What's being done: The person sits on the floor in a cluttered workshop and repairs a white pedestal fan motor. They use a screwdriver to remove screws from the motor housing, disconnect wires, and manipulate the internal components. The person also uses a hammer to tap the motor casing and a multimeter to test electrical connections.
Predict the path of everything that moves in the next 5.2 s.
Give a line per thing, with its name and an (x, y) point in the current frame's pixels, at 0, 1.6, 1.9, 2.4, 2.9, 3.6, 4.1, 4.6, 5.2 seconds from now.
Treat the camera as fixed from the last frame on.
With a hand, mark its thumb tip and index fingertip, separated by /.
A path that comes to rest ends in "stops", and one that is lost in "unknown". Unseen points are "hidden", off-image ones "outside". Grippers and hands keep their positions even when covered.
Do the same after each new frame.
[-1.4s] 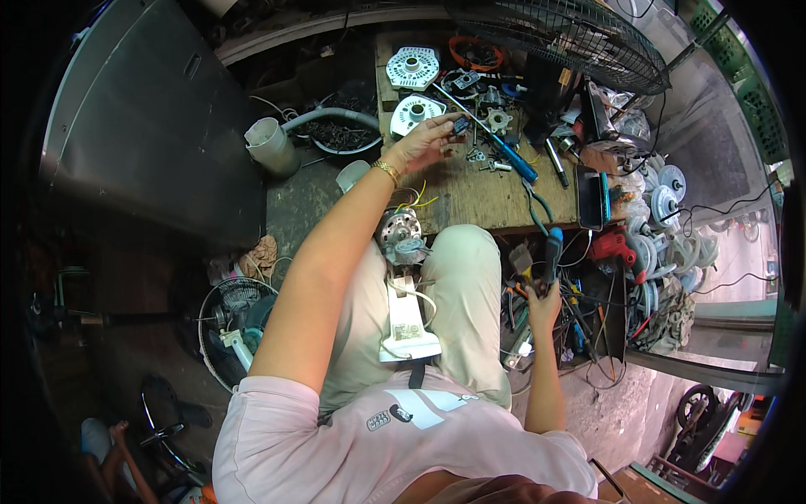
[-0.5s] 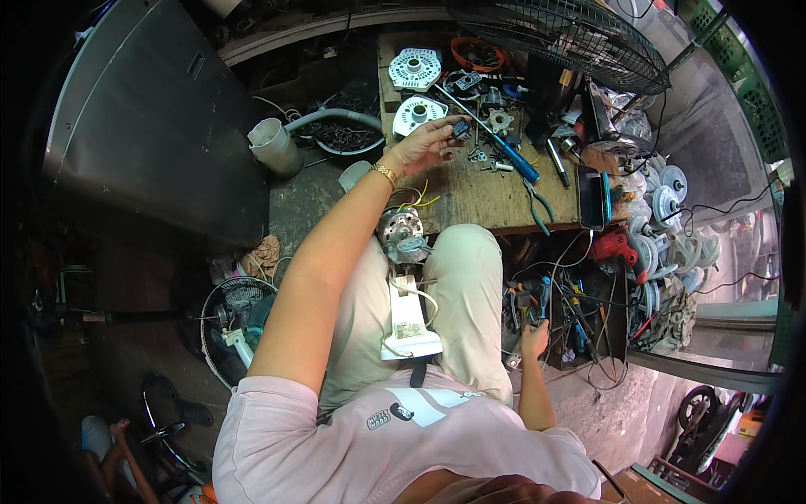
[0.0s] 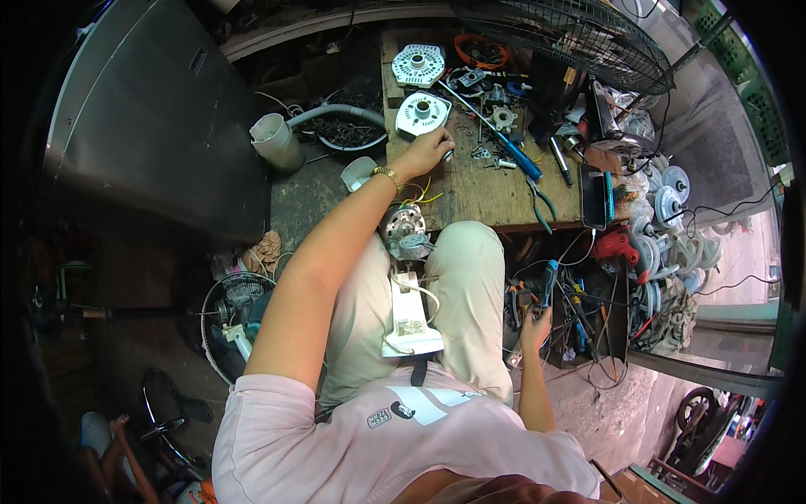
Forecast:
white fan base with motor: (408, 292) (419, 282) (424, 266) (404, 239) (413, 233) (428, 239) (434, 233) stops
blue and black handled screwdriver: (548, 285) (549, 173) stops
small dark capacitor: (447, 154) (476, 134) stops
left hand: (452, 144)/(450, 144) (421, 194)/(408, 172) (428, 173)/(405, 150) (434, 187)/(420, 144) (445, 171)/(423, 144) (463, 182)/(445, 158) (463, 173)/(435, 144) (438, 51)/(425, 47) unknown
right hand: (530, 312)/(537, 310) (418, 245)/(426, 215) (427, 219)/(433, 190) (474, 170)/(457, 138) (485, 147)/(480, 139) (485, 199)/(488, 171) (468, 197)/(474, 176) (422, 150)/(427, 141) outside

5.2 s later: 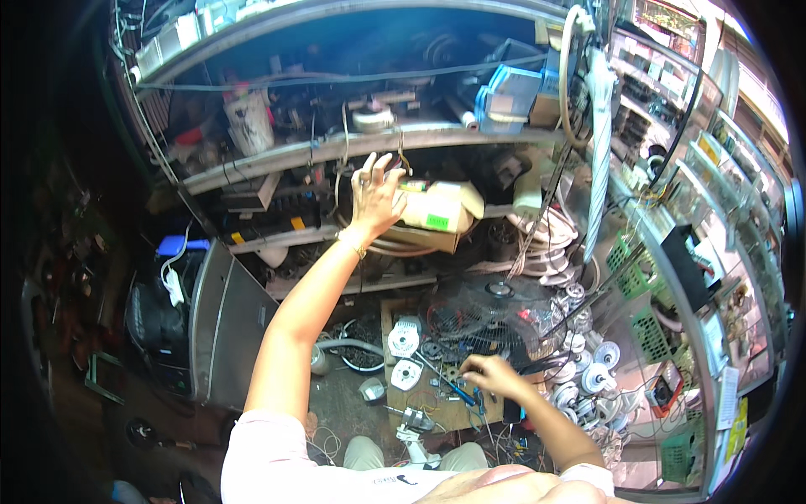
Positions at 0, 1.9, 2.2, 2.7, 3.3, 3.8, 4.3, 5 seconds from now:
black capacitor with red wires: hidden hidden (487, 154) (484, 441) (451, 402) stops
low blue stool: hidden hidden hidden (419, 496) (419, 496) outside (396, 494) hidden
left hand: (405, 198)/(403, 176) (421, 179)/(438, 139) (397, 242)/(416, 208) (429, 380)/(427, 341) (399, 431)/(406, 399) (378, 414)/(374, 386) (376, 366)/(365, 349) (371, 355)/(361, 342)

